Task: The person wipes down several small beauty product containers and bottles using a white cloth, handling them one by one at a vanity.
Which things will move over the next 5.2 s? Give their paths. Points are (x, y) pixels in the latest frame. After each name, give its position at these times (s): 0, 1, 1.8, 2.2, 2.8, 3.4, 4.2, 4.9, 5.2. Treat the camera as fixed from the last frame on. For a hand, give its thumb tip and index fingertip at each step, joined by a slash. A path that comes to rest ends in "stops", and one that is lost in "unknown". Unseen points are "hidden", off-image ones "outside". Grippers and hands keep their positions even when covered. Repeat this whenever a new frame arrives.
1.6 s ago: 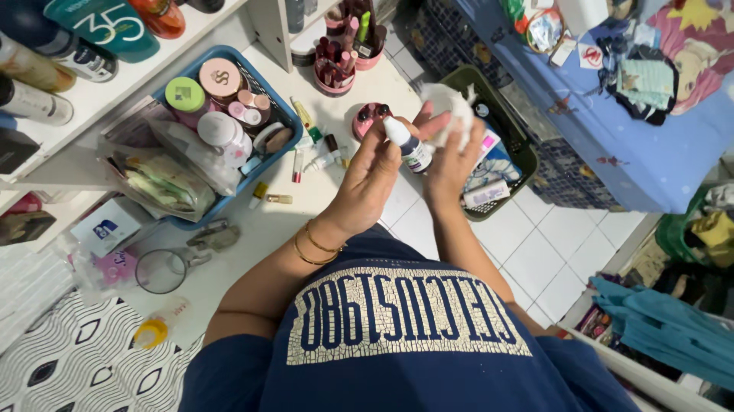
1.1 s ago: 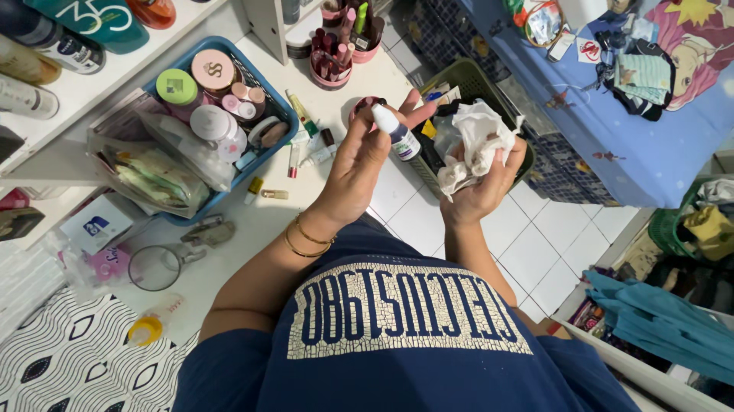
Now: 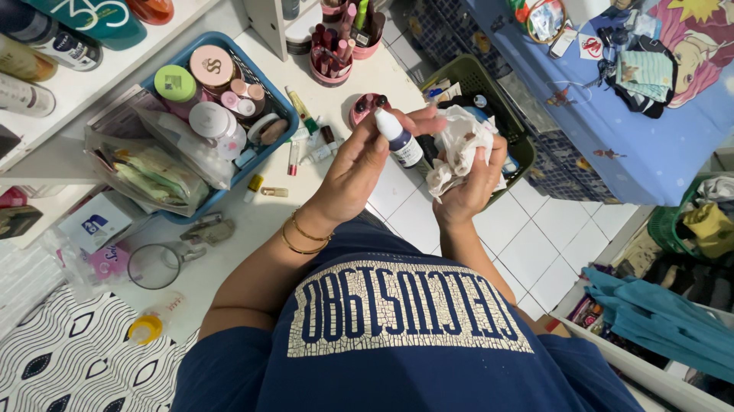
white cloth: (461, 147) (404, 153) (412, 135) (416, 169) (383, 156) (381, 128) (430, 115) (387, 134) (386, 139)
dark blue bottle with white cap: (399, 140) (385, 151) (389, 112) stops
small bottle with yellow cap: (253, 187) (253, 187) (253, 187) (271, 181) (295, 172) (316, 152) (350, 118) hidden hidden
left hand: (383, 140)/(414, 133) (376, 165)/(355, 188) (316, 151)/(315, 139) (272, 179)/(258, 166) (302, 177)/(292, 164) (365, 147)/(366, 147) (356, 131)/(351, 118) (377, 120)/(378, 115) (379, 128)/(382, 99)
right hand: (483, 151)/(478, 135) (397, 158)/(398, 154) (403, 131)/(408, 136) (435, 158)/(418, 158) (393, 148)/(388, 141) (371, 132)/(377, 116) (427, 114)/(429, 106) (381, 143)/(385, 124) (382, 147)/(386, 130)

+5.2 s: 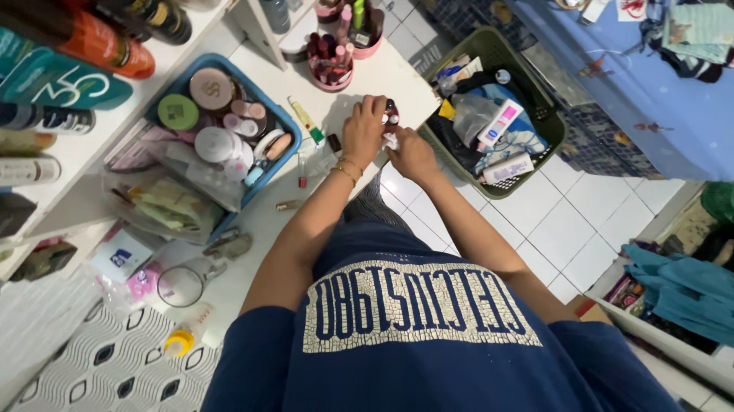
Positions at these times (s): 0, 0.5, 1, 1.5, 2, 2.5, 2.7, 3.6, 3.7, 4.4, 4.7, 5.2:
white cloth: (391, 141) (378, 176) (364, 159) (399, 184) (411, 145) (368, 134) (374, 153) (397, 186) (399, 189) (401, 205) (409, 180) (389, 159)
brown dropper bottle with white top: (334, 144) (334, 144) (331, 136) (347, 130) (349, 142) (354, 128) (347, 136) (371, 150) (376, 150) (384, 156) (381, 136) (350, 134)
left hand: (383, 130)/(382, 100) (293, 187)/(291, 175) (329, 157)/(335, 140) (348, 142)/(343, 134) (340, 144)/(361, 125) (366, 143)/(365, 134) (357, 148)/(352, 130) (365, 173)/(372, 143) (369, 176)/(385, 145) (384, 183)/(389, 163) (382, 164)/(384, 132) (329, 138)/(358, 117)
right hand: (388, 150)/(391, 131) (374, 181)/(382, 172) (360, 166)/(372, 151) (419, 163)/(396, 166) (429, 136)/(410, 123) (365, 157)/(380, 133) (380, 129)/(376, 110) (390, 184)/(390, 134) (392, 191)/(397, 135) (412, 192)/(388, 157) (411, 172)/(400, 142) (438, 168)/(414, 128)

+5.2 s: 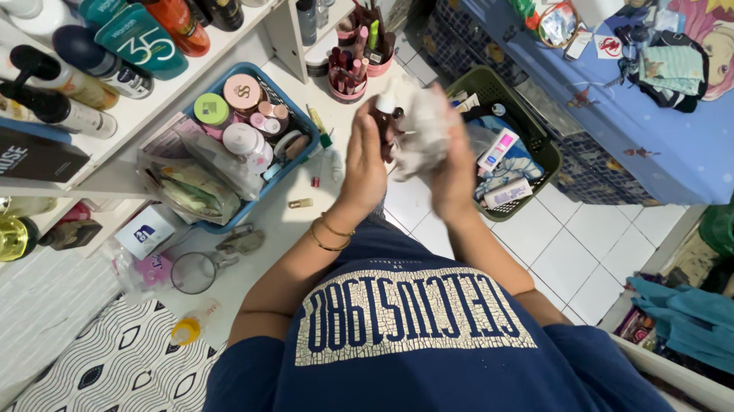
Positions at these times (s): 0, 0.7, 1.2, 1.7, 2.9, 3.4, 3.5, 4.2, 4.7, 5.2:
white cloth: (420, 129) (447, 143) (447, 145) (493, 93) (423, 104) (463, 82) (464, 94) (450, 124) (454, 83) (469, 101)
brown dropper bottle with white top: (384, 117) (398, 135) (382, 90) (406, 82) (388, 80) (403, 117) (398, 110) (402, 142) (404, 138) (416, 139)
left hand: (368, 117)/(390, 104) (379, 129)/(420, 114) (365, 96)/(394, 74) (396, 92)/(417, 68) (376, 94)/(400, 75) (398, 120)/(404, 97) (394, 116)/(400, 95) (403, 138)/(408, 113) (405, 147)/(404, 120) (411, 153)/(410, 126)
right hand: (461, 134)/(441, 105) (467, 104)/(450, 89) (471, 113)/(448, 113) (514, 114)/(511, 61) (425, 110)/(425, 102) (439, 94)/(453, 87) (447, 101)/(460, 96) (440, 133)/(445, 86) (432, 110)/(426, 77) (447, 124)/(444, 87)

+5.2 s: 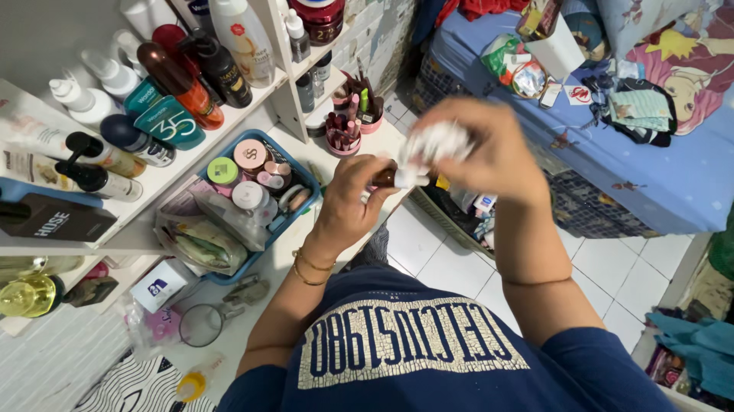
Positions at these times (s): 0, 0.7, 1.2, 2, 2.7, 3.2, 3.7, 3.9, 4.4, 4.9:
white cloth: (436, 144) (387, 144) (393, 162) (409, 177) (413, 188) (394, 201) (418, 214) (416, 231) (431, 166) (390, 183)
brown dropper bottle with white top: (396, 179) (375, 173) (361, 165) (377, 165) (377, 173) stops
clear vial with gold cap: hidden hidden hidden hidden (380, 206) (380, 206) (379, 202) (377, 205) (393, 201) (372, 184)
left hand: (395, 191)/(390, 168) (372, 171)/(369, 144) (336, 159)/(355, 145) (382, 175)/(381, 156) (381, 183)/(375, 163) (379, 175)/(380, 169) (370, 209)/(378, 200) (373, 211)/(375, 206) (385, 210)/(398, 211) (378, 193)/(385, 177)
right hand: (421, 164)/(414, 134) (386, 139)/(383, 127) (375, 158)/(384, 151) (398, 174)/(392, 156) (405, 178)/(404, 171) (385, 193)/(386, 182) (420, 196)/(420, 193) (419, 211)/(412, 218) (428, 158)/(429, 150) (394, 182)/(399, 169)

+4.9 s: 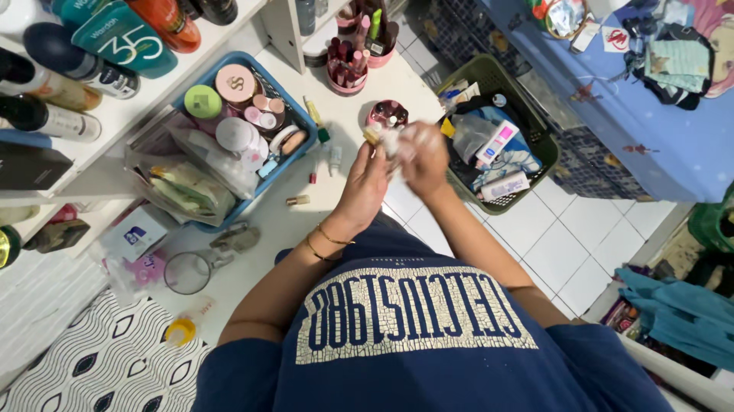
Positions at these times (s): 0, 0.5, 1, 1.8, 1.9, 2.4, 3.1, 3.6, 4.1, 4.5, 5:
white cloth: (396, 142) (466, 118) (426, 149) (455, 140) (436, 179) (450, 151) (483, 150) (484, 151) (501, 178) (496, 157) (468, 164)
clear vial with gold cap: (374, 140) (387, 144) (393, 156) (395, 136) (397, 137) (389, 142) (410, 181) (429, 174) (449, 166) (431, 134) (434, 128)
left hand: (381, 151)/(389, 133) (378, 147)/(399, 130) (391, 166)/(389, 144) (378, 136)/(390, 141) (381, 137)/(387, 143) (381, 124)/(374, 159) (406, 153)/(394, 201) outside (447, 170)/(446, 172) (429, 144)/(432, 131) (438, 146)/(433, 115)
right hand: (400, 141)/(407, 125) (455, 122)/(466, 109) (410, 146)/(421, 143) (438, 121)/(440, 126) (421, 130)/(417, 130) (420, 146)/(408, 137) (479, 109)/(478, 85) (496, 98)/(490, 77) (507, 145)/(508, 121) (459, 149)/(463, 129) (470, 128)/(470, 115)

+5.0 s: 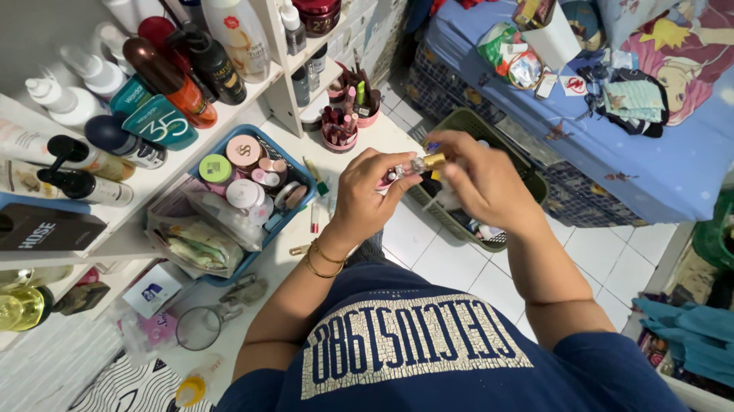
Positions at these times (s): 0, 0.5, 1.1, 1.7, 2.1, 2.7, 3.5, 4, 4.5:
white cloth: (447, 195) (435, 201) (416, 229) (404, 203) (397, 187) (375, 183) (387, 167) (395, 189) (420, 173)
clear vial with gold cap: (415, 167) (416, 171) (396, 199) (389, 179) (385, 178) hidden hidden hidden hidden
small white bottle: (334, 209) (334, 209) (334, 209) (334, 209) (334, 209) (355, 215) (360, 204) (368, 201) (386, 176)
left hand: (420, 181)/(411, 156) (419, 182)/(414, 160) (397, 202)/(395, 191) (350, 227)/(348, 232) (320, 224)/(316, 222) (347, 228)/(345, 225) (344, 216)/(349, 231) (364, 211)/(359, 219) (404, 185)/(394, 166)
right hand: (444, 164)/(443, 154) (429, 164)/(430, 177) (405, 193)/(402, 203) (386, 182)/(392, 177) (386, 186)/(392, 178) (382, 180)/(376, 169) (391, 174)/(391, 158) (384, 197)/(382, 179) (418, 172)/(412, 166)

